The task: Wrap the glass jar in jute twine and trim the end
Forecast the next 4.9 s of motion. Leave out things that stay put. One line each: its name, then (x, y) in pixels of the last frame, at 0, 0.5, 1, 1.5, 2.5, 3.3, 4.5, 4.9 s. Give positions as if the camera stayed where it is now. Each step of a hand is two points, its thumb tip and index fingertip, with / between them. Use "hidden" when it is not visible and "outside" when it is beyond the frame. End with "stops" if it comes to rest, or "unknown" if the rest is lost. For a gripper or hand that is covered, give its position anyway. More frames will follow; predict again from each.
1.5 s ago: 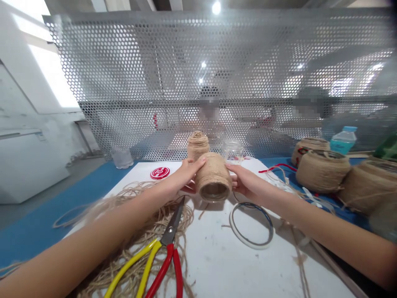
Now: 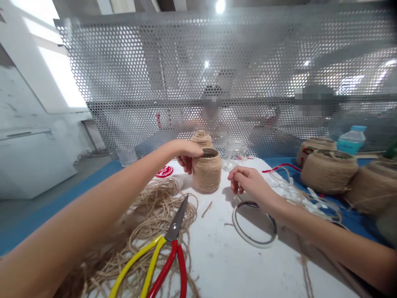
red jar lid: (164, 172) (164, 172) (164, 172) (164, 172) (165, 172) outside outside outside
thin white tape roll with dark core: (254, 223) (254, 223) (254, 223) (254, 223) (260, 230) (268, 225) (288, 239) (299, 249)
left hand: (210, 158)/(199, 165) (213, 167)/(205, 167) (220, 164)/(211, 163) (196, 192)/(185, 194) (172, 176)/(163, 168) outside/(247, 280) (222, 210)/(225, 206) (301, 283)/(282, 257)
right hand: (235, 178)/(230, 180) (237, 177)/(230, 179) (237, 179)/(231, 182) (264, 148)/(251, 154) outside/(271, 281) (312, 252)/(306, 257) (339, 286)/(330, 290) outside

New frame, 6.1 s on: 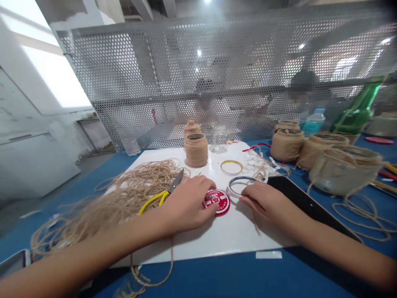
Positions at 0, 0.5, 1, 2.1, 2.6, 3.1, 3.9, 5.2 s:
red jar lid: (216, 202) (214, 191) (215, 192) (218, 188) (216, 188) (216, 188) (218, 188) (220, 190)
thin white tape roll with dark core: (244, 187) (242, 187) (240, 187) (253, 202) stops
left hand: (216, 206)/(214, 195) (211, 197)/(222, 187) (212, 205)/(211, 207) (210, 197)/(209, 199) (209, 194)/(208, 192) (206, 191)/(204, 188) (208, 190)/(209, 193) (214, 196)/(217, 189)
right hand: (240, 198)/(243, 204) (240, 203)/(245, 207) (235, 205)/(241, 206) (222, 194)/(215, 186) (220, 199)/(211, 190) (219, 199)/(210, 187) (221, 198)/(211, 188) (225, 198)/(216, 189)

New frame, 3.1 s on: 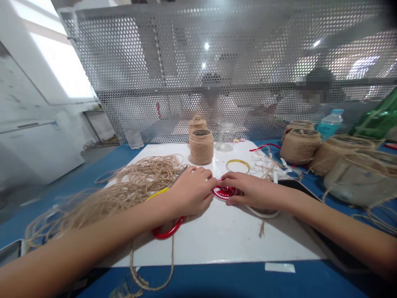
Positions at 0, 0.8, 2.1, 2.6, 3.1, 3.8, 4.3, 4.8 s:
left hand: (213, 192)/(211, 188) (215, 191)/(216, 194) (221, 198)/(225, 190) (230, 203)/(227, 189) (221, 201)/(225, 194) (217, 200)/(220, 196) (221, 199)/(222, 191) (229, 198)/(222, 190)
right hand: (227, 202)/(217, 188) (229, 201)/(218, 189) (234, 201)/(223, 190) (234, 202)/(229, 191) (234, 198)/(229, 193) (235, 197)/(230, 191) (237, 197)/(225, 194) unknown

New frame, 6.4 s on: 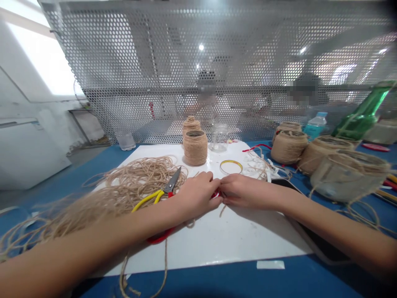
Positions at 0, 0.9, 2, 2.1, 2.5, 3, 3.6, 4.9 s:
red jar lid: (216, 194) (210, 196) (213, 196) (212, 196) (207, 197) stops
left hand: (220, 197)/(214, 191) (206, 203)/(207, 205) (213, 197)/(207, 194) (212, 197)/(207, 195) (205, 204)/(203, 204) (201, 208)/(202, 208) (212, 201)/(205, 194) (205, 200)/(205, 200)
right hand: (222, 198)/(219, 199) (220, 198)/(210, 191) (219, 200)/(216, 199) (219, 200)/(215, 198) (218, 203)/(215, 196) (211, 202)/(209, 195) (214, 202)/(214, 203) (218, 203)/(214, 199)

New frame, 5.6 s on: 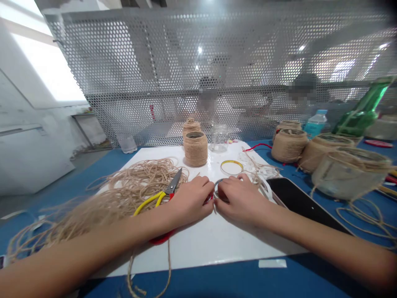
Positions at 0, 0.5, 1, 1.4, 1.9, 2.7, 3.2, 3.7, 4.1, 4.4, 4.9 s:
red jar lid: (210, 197) (206, 196) (203, 195) (202, 193) (203, 188) (210, 187) (191, 190) (185, 189) (187, 190) (186, 199) (188, 207)
left hand: (211, 200)/(208, 199) (212, 198)/(208, 200) (209, 199)/(207, 189) (208, 200)/(207, 189) (207, 194)/(211, 179) (210, 194)/(213, 183) (195, 197)/(206, 181) (187, 195)/(199, 181) (188, 200)/(203, 183) (193, 205)/(204, 184) (192, 220)/(203, 196)
right hand: (218, 196)/(225, 199) (216, 196)/(218, 200) (216, 197)/(218, 201) (216, 191)/(216, 189) (217, 186)/(217, 190) (222, 178)/(224, 183) (223, 183)/(219, 188) (219, 199)/(219, 204) (224, 222)/(211, 189) (203, 208)/(200, 196) (201, 211)/(199, 201)

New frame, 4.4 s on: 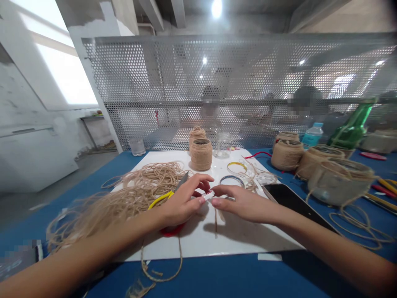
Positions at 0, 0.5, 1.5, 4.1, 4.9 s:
red jar lid: (199, 195) (201, 201) (203, 205) (258, 156) (255, 177)
left hand: (206, 199)/(214, 183) (204, 211)/(213, 193) (209, 220)/(213, 186) (273, 179)/(266, 159) (259, 184)/(261, 158)
right hand: (214, 202)/(209, 194) (212, 204)/(209, 197) (209, 215)/(198, 184) (253, 157)/(250, 156) (251, 160)/(240, 153)

